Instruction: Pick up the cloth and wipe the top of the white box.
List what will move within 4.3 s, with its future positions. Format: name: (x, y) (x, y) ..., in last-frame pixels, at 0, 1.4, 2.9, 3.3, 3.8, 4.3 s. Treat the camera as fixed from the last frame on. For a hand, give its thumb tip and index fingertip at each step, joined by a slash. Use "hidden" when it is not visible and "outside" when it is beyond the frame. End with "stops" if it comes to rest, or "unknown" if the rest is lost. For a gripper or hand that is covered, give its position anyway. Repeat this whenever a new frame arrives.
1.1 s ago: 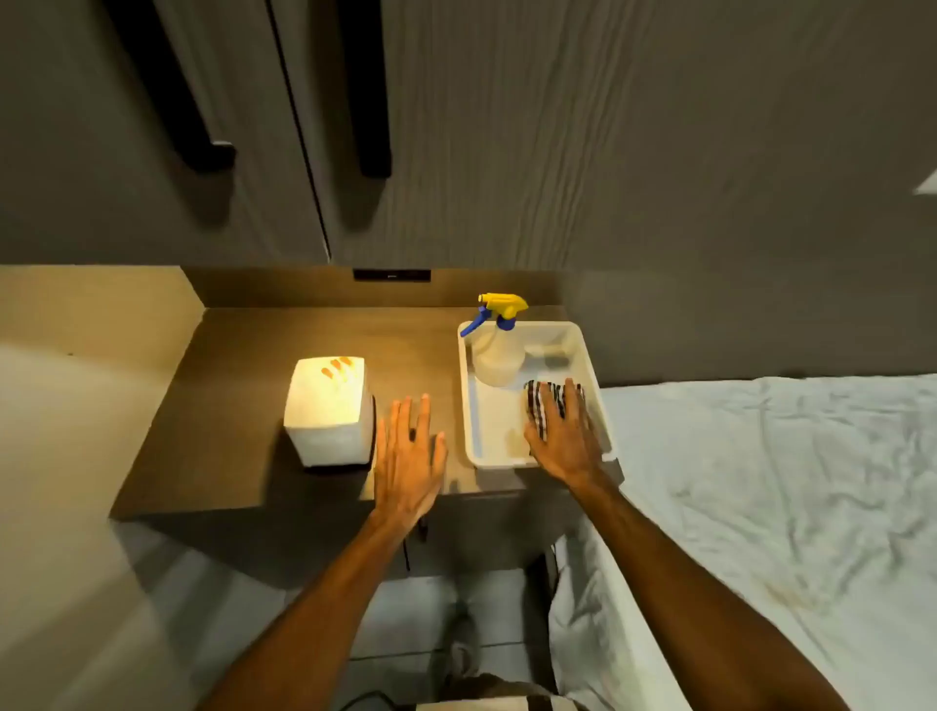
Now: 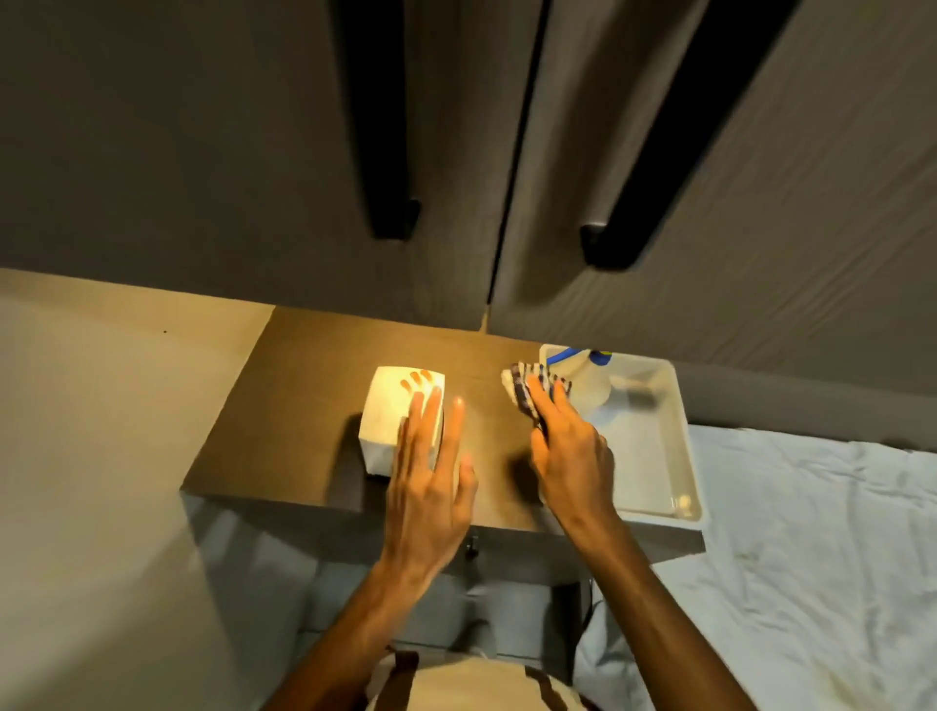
checkered cloth: (536, 390) (413, 360) (423, 364) stops
left hand: (461, 455)/(450, 403) (375, 393)/(379, 366) (388, 397)/(379, 362) (383, 393)/(379, 362) stops
right hand: (545, 427)/(540, 373) (401, 381)/(413, 350) (411, 389)/(421, 355) (408, 384)/(416, 352) (415, 385)/(419, 352) (406, 389)/(418, 354)

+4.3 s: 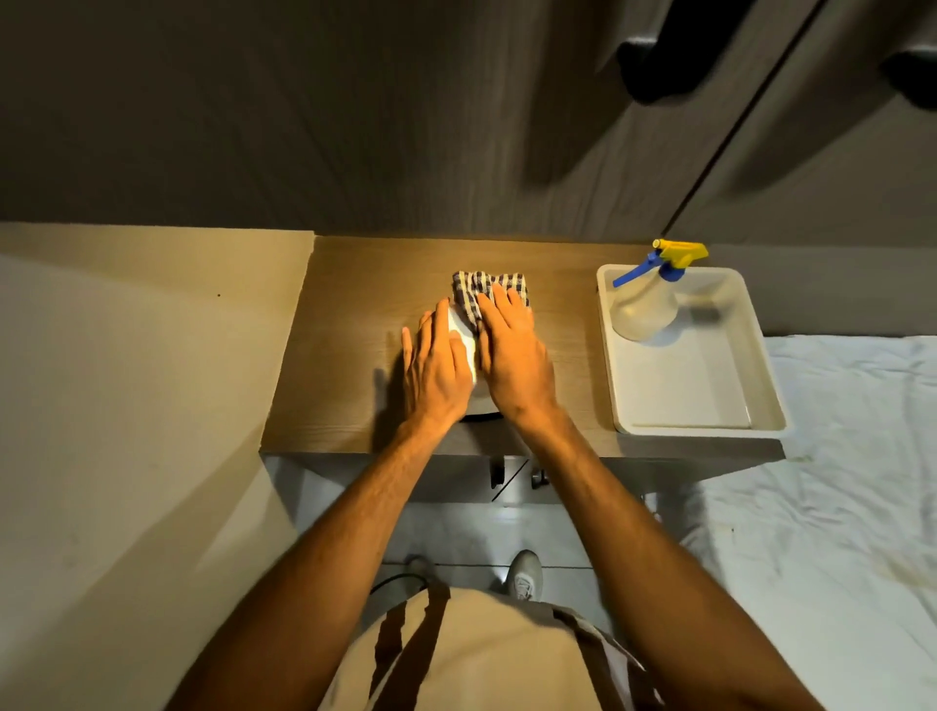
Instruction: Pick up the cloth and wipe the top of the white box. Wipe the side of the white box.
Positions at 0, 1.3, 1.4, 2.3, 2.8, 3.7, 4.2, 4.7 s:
checkered cloth: (490, 301) (560, 362) (547, 370) (531, 359) (526, 347) (516, 326) (523, 336) (524, 333)
left hand: (450, 333)/(437, 304) (472, 323)/(455, 292) (491, 314)/(478, 289) (500, 323)/(483, 303) (499, 320)/(483, 302) (489, 317)/(474, 297) (495, 322)/(481, 306) (497, 322)/(481, 304)
right hand: (479, 328)/(484, 291) (578, 354)/(568, 347) (565, 366)/(557, 358) (529, 368)/(522, 356) (528, 360)/(519, 346) (525, 337)/(511, 329) (530, 348)/(518, 337) (531, 345)/(520, 335)

